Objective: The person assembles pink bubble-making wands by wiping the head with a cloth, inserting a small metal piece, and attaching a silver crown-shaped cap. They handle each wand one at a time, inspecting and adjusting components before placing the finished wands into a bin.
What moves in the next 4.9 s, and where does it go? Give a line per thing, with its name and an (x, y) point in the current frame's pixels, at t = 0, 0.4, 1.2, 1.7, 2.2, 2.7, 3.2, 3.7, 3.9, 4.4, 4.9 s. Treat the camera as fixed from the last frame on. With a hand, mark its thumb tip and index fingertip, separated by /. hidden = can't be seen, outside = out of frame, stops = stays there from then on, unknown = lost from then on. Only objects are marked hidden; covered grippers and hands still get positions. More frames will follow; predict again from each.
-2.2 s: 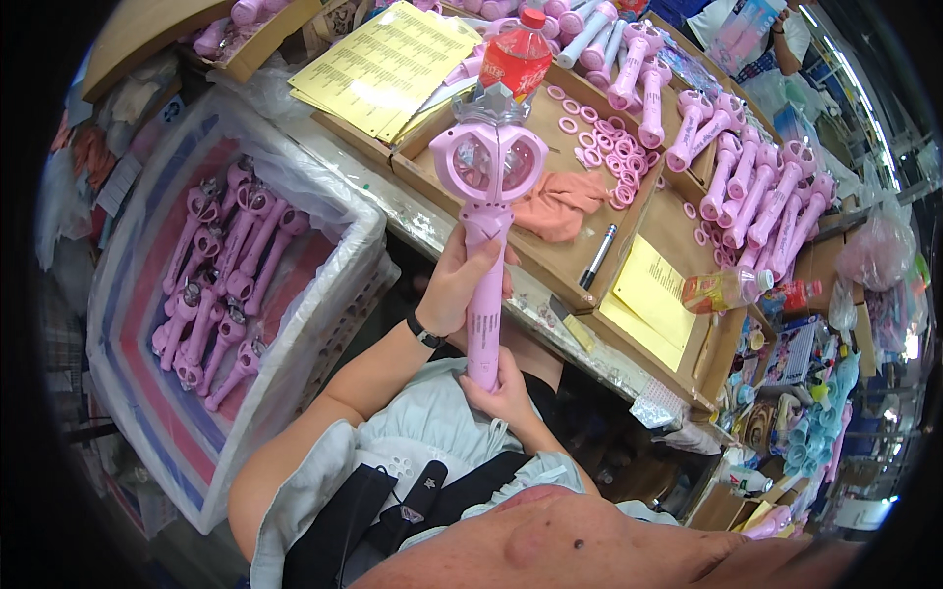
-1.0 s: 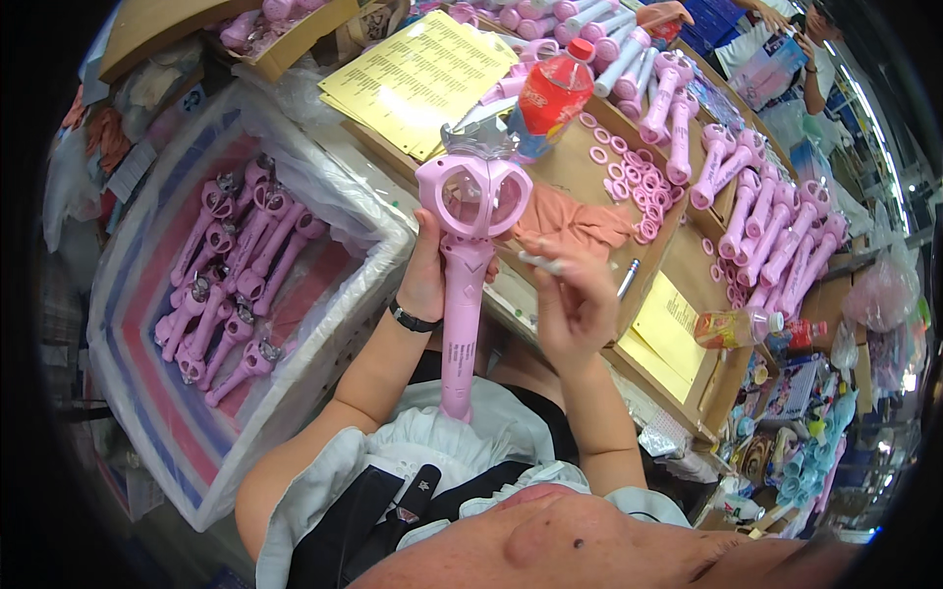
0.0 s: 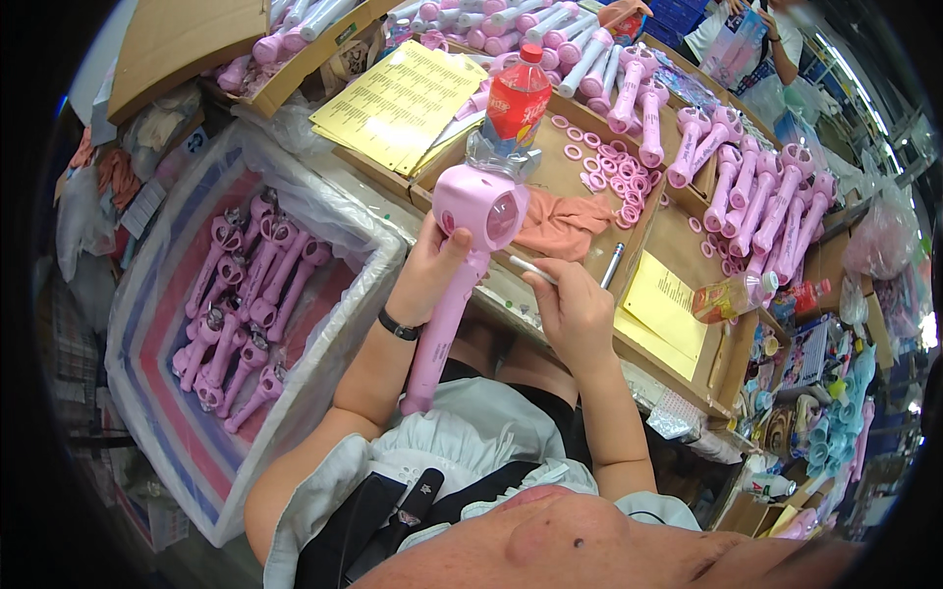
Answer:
pink bubble wand with silver crown: (463, 272) (464, 278) (466, 279) (422, 269) (438, 271) (442, 253) (453, 259) (430, 267) (433, 269) (474, 231) (659, 128)
thin white-handled metal tool: (530, 268) (518, 262) hidden hidden (485, 318) (484, 318) (483, 317) (481, 317) (494, 294) (530, 232) (530, 232)
left hand: (463, 227)/(469, 212) (458, 225)/(474, 222) (502, 275)/(455, 205) (409, 259)/(456, 255) (450, 292)/(458, 284) (385, 236)/(461, 218) (436, 262)/(469, 239) (364, 239)/(448, 215) (362, 244)/(452, 216) (434, 228)/(475, 188) (457, 359)/(463, 337)
right hand: (527, 278)/(543, 268) (522, 271)/(542, 275) (540, 278)/(542, 294) (550, 305)/(543, 285) (479, 355)/(489, 318) (443, 386)/(454, 353) (446, 386)/(458, 354) (485, 358)/(494, 328) (539, 283)/(551, 252) (482, 376)/(497, 338) (673, 138)/(677, 147)

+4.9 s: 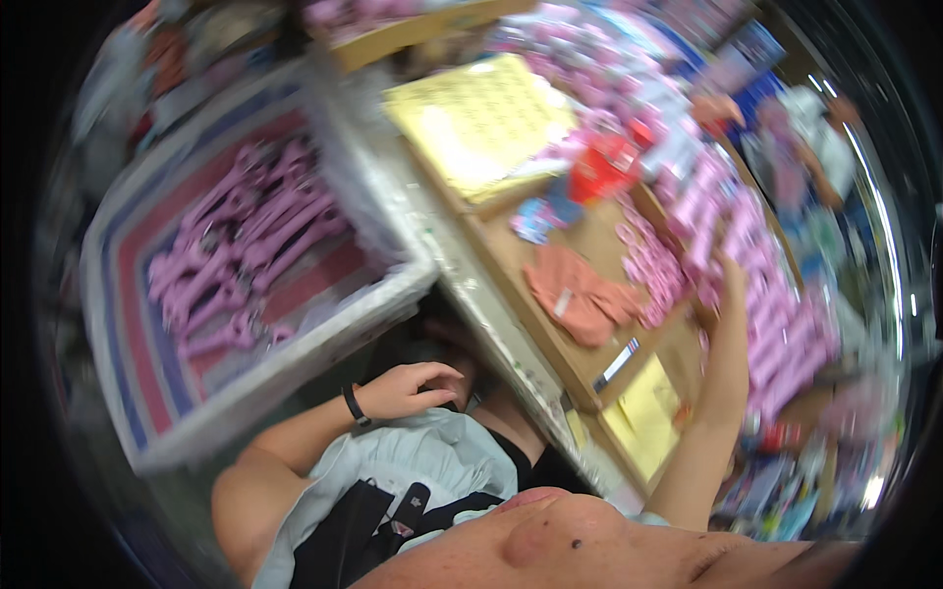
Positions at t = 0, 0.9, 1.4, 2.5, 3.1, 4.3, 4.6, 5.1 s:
pink bubble wand with silver crown: hidden (332, 330) (278, 288) (412, 316) (427, 318) (456, 324) (472, 327) (435, 285)
salmon-orange cloth: (584, 296) (584, 296) (584, 296) (584, 296) (584, 296) (498, 290) (488, 313) (456, 417)
left hand: (450, 398)/(462, 377) (310, 349)/(309, 336) (262, 307)/(259, 290) (368, 265)/(418, 250) (387, 265)/(441, 261) (449, 255)/(474, 249) (461, 279)/(476, 259) (411, 209)/(434, 194)
right hand: (716, 251)/(715, 259) (728, 343)/(742, 337) (596, 378)/(605, 362) (558, 289)/(571, 284) (635, 399)/(644, 385) (459, 326)/(478, 323) (453, 322)/(498, 269) (436, 417)/(438, 390)

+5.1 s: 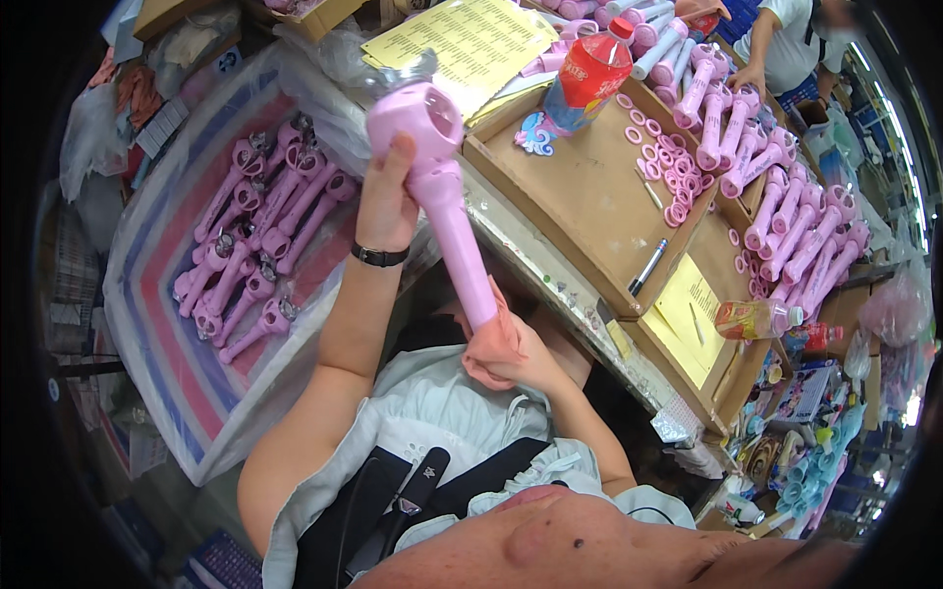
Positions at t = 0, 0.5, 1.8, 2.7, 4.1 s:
pink bubble wand with silver crown: (445, 209) (447, 202) (477, 195) (524, 314) (529, 314)
salmon-orange cloth: (494, 346) (513, 352) (523, 315) (632, 295) (620, 291)
left hand: (403, 137)/(426, 122) (383, 150)/(434, 117) (424, 132)/(501, 162) (530, 268)/(551, 285) (552, 326)/(546, 260)
right hand: (473, 348)/(470, 320) (493, 356)/(484, 290) (534, 315)/(519, 296) (614, 284)/(615, 258) (621, 275)/(614, 258)

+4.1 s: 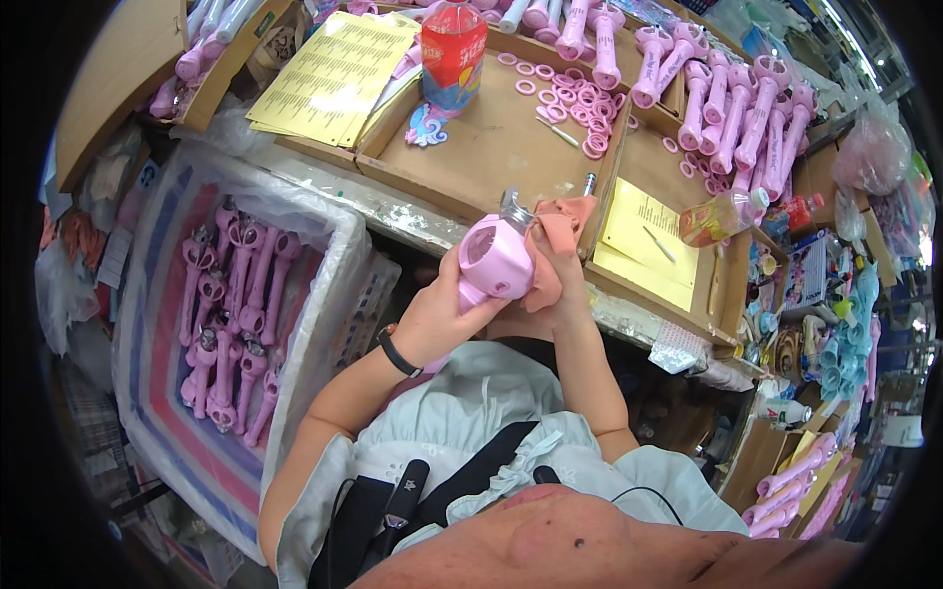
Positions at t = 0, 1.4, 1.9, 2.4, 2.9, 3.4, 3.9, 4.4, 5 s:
pink bubble wand with silver crown: (470, 299) (452, 300) (468, 315) (436, 308) (463, 311) (457, 315) (460, 312) (453, 310) (447, 305)
salmon-orange cloth: (556, 243) (589, 246) (563, 267) (552, 264) (551, 264) (547, 268) (546, 274) (547, 271) (550, 182)
left hand: (496, 303)/(469, 241) (430, 232)/(492, 260) (464, 283)/(472, 235) (444, 257)/(449, 317) (470, 284)/(464, 231) (437, 276)/(488, 256) (461, 278)/(480, 240) (445, 273)/(439, 211) (414, 253)/(489, 276)
right hand: (543, 228)/(536, 213) (591, 237)/(596, 221) (533, 258)/(532, 220) (552, 256)/(554, 227) (557, 245)/(539, 221) (556, 247)/(533, 222) (561, 251)/(536, 229) (550, 257)/(542, 226) (592, 203)/(625, 181)

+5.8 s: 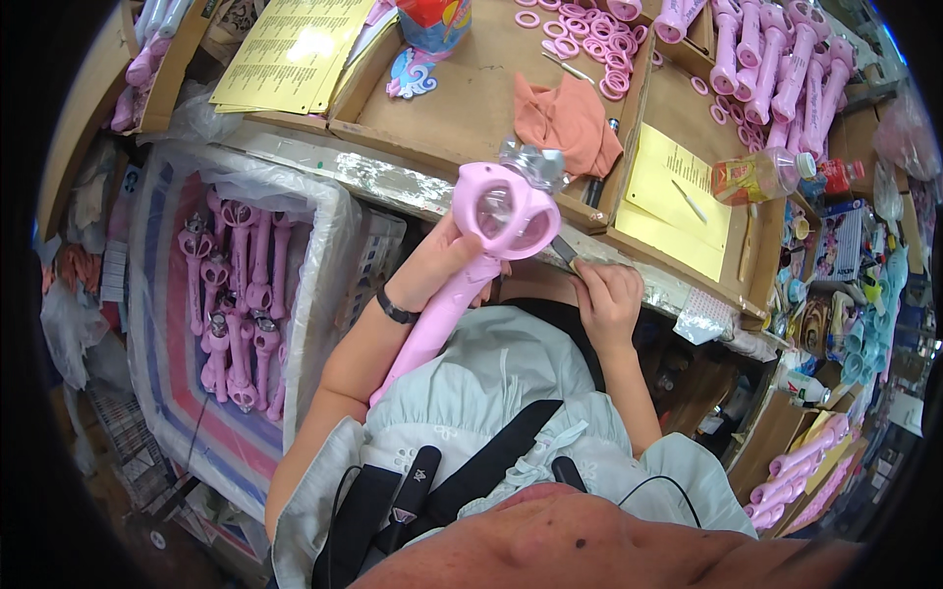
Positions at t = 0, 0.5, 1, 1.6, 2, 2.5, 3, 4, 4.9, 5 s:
pink bubble wand with silver crown: (466, 280) (468, 265) (467, 262) (474, 266) (475, 266) (475, 266) (471, 266) (459, 202) stops
flat blade with yellowish handle: (570, 256) (616, 265) (556, 241) (561, 214) (561, 220) (567, 220) (576, 222) (535, 152) (548, 150) (547, 147)
left hand: (463, 232)/(501, 216) (503, 270)/(464, 172) (504, 267)/(460, 175) (507, 272)/(465, 177) (506, 272)/(465, 180) (505, 271)/(466, 179) (505, 269)/(463, 177) (494, 198)/(414, 127) stops
right hand: (577, 280)/(583, 262) (615, 280)/(621, 268) (541, 255)/(559, 240) (556, 233)/(564, 226) (554, 233)/(561, 227) (553, 236)/(561, 231) (564, 231)/(570, 227) (528, 184)/(537, 172) stops

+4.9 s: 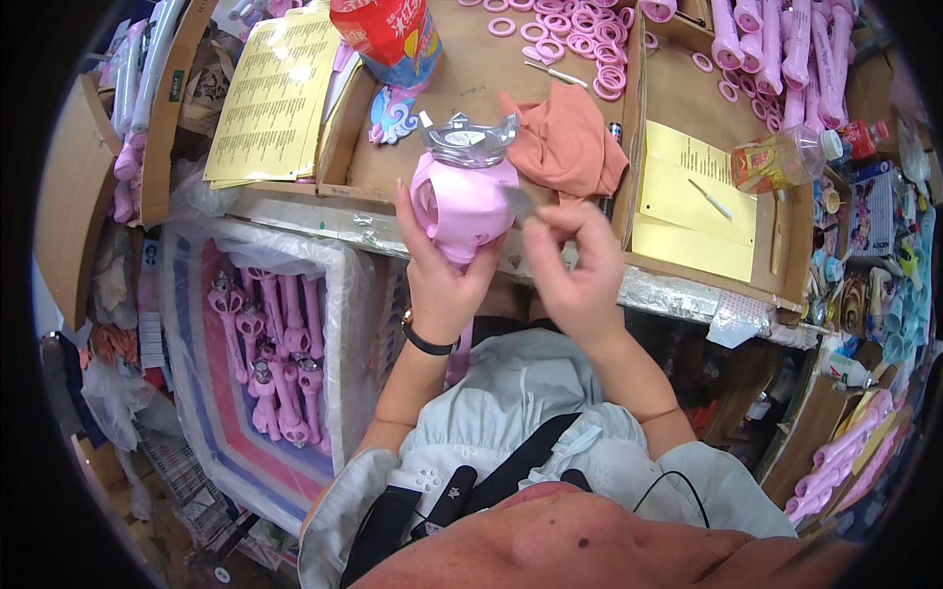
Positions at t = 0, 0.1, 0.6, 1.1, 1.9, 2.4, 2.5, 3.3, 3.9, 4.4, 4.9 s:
pink bubble wand with silver crown: (461, 253) (461, 253) (459, 254) (457, 253) (458, 249) (444, 256) (443, 268) (450, 302) (446, 328) (452, 348) (406, 286)
flat blade with yellowish handle: (526, 211) (526, 203) (530, 196) (539, 192) (521, 210) (584, 237) (592, 259) (622, 306) stops
left hand: (495, 238)/(398, 184) (495, 237)/(397, 183) (494, 235)/(397, 181) (493, 233)/(398, 178) (493, 228)/(399, 170) (478, 231)/(413, 166) (473, 253)/(418, 182) (486, 313)/(434, 218) (400, 325)/(459, 240) (447, 250)/(516, 272) (299, 286)/(424, 214)
right hand: (528, 225)/(537, 214) (530, 222)/(539, 212) (527, 216)/(536, 210) (523, 212)/(537, 204) (519, 218)/(530, 210) (583, 237)/(588, 233) (604, 259)/(605, 256) (437, 413)/(433, 394) (552, 302)/(550, 275) (519, 327)/(543, 239) (477, 349)/(479, 279)

